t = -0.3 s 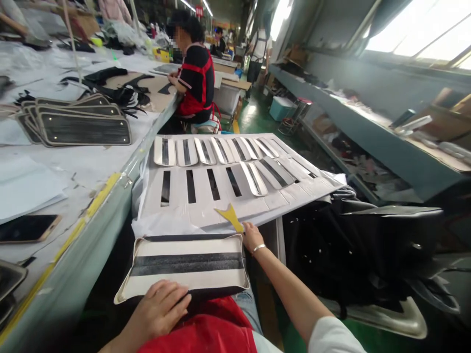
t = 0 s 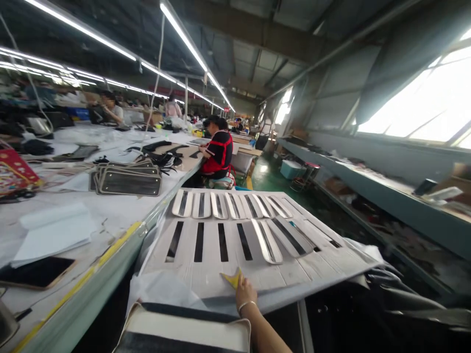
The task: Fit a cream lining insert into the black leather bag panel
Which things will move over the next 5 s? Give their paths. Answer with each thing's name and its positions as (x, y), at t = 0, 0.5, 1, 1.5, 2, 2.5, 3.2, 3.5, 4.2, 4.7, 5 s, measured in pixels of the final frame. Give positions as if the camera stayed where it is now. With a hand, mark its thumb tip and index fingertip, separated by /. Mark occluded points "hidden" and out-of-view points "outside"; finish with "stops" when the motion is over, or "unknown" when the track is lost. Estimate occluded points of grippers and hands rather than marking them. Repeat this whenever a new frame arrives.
yellow forked plastic tool: (235, 280) (261, 309) (252, 343) (283, 352) (257, 346) (251, 338) (252, 342) (252, 341) (250, 347) outside outside
right hand: (237, 283)/(238, 274) (264, 312)/(262, 317) (252, 344)/(257, 334) (276, 347)/(274, 350) (256, 324)/(256, 343) (245, 308)/(250, 322) (241, 313)/(248, 323) (241, 315)/(248, 324) (237, 318)/(243, 326) (242, 328)/(250, 346) (249, 337)/outside

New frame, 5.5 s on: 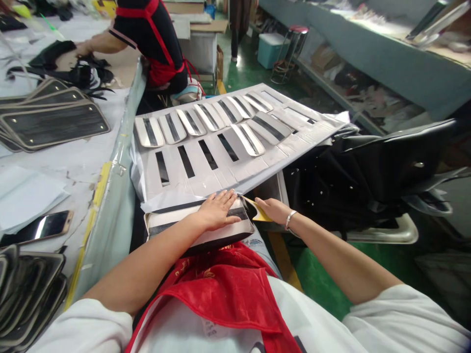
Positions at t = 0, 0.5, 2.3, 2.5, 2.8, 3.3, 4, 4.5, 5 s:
yellow forked plastic tool: (262, 213) (277, 243) hidden (268, 225) (268, 240) (260, 232) (257, 231) stops
left hand: (240, 219)/(236, 195) (251, 243)/(248, 220) (247, 237)/(252, 217) (245, 238)/(251, 218) (246, 238)/(250, 219) (244, 240)/(249, 232) (245, 233)/(245, 232) stops
right hand: (255, 200)/(259, 213) (265, 233)/(266, 242) unknown

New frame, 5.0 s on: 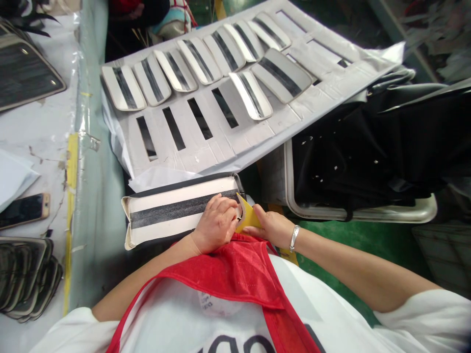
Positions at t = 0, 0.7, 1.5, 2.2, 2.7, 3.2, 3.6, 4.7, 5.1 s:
black leather bag panel with cream lining: (183, 209) (184, 210) (201, 204) (192, 208) (178, 214) (170, 208) (168, 206) (170, 202) (167, 197)
yellow forked plastic tool: (251, 217) (261, 220) (275, 223) (251, 210) (160, 177) (124, 186) (127, 187) (130, 184) (139, 186)
left hand: (236, 220)/(237, 218) (255, 212)/(259, 198) (278, 193)/(277, 179) (97, 212)/(117, 201) (98, 202)/(133, 192) (100, 202)/(130, 197) (107, 204)/(134, 208) (115, 202)/(136, 204) (118, 202)/(132, 193)
right hand: (243, 230)/(253, 216) (237, 229)/(247, 216) (261, 223)/(263, 214) (238, 209)/(247, 203) (142, 168)/(166, 170) (99, 194)/(123, 184) (103, 197)/(125, 187) (107, 196)/(127, 186) (115, 193)/(137, 186)

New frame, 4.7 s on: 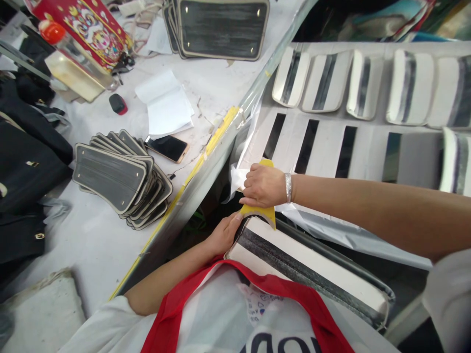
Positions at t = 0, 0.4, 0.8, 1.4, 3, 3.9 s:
black leather bag panel with cream lining: (308, 278) (305, 266) (305, 265) (301, 275) (271, 279) (294, 288)
yellow forked plastic tool: (261, 202) (265, 209) (271, 219) (280, 232) (235, 219) (262, 275)
left hand: (242, 213)/(250, 222) (242, 213)/(249, 204) (247, 213)/(253, 203) (252, 214)/(260, 207) (219, 249)/(208, 253) (227, 253)/(213, 262)
right hand: (240, 202)/(252, 196) (244, 201)/(257, 200) (251, 204)/(268, 208) (264, 213)/(281, 221) (230, 198)/(238, 223) (244, 254)/(261, 257)

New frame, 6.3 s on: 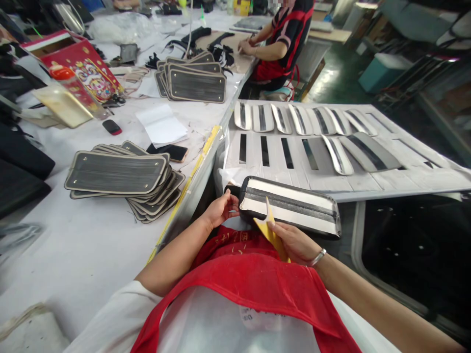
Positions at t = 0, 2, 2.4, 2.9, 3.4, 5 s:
black leather bag panel with cream lining: (289, 206) (293, 197) (294, 197) (294, 199) (304, 200) (279, 195)
yellow forked plastic tool: (274, 236) hidden (240, 214) (243, 215) (255, 209) (238, 156)
left hand: (229, 188)/(237, 202) (246, 185)/(246, 180) (247, 186)/(247, 179) (256, 189)/(248, 174) (272, 191)/(279, 181) (244, 186)/(246, 183)

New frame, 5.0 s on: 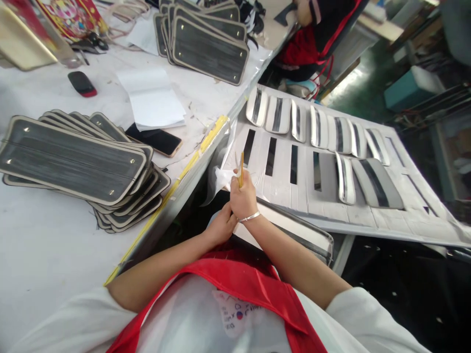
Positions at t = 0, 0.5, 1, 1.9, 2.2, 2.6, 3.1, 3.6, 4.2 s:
black leather bag panel with cream lining: (280, 233) (287, 242) (282, 243) (282, 241) (283, 242) (289, 245) (291, 247) (294, 248) (298, 249)
yellow forked plastic tool: (241, 173) (255, 180) (268, 186) (390, 259) (389, 264) (387, 271) (370, 341) (369, 318) (365, 296)
left hand: (240, 211)/(243, 204) (238, 219)/(239, 202) (245, 207)/(245, 199) (328, 262)/(337, 252) (332, 269)/(344, 261) (332, 292)/(340, 284) (338, 298)/(333, 294) (334, 293)/(333, 292) (338, 291)/(337, 290)

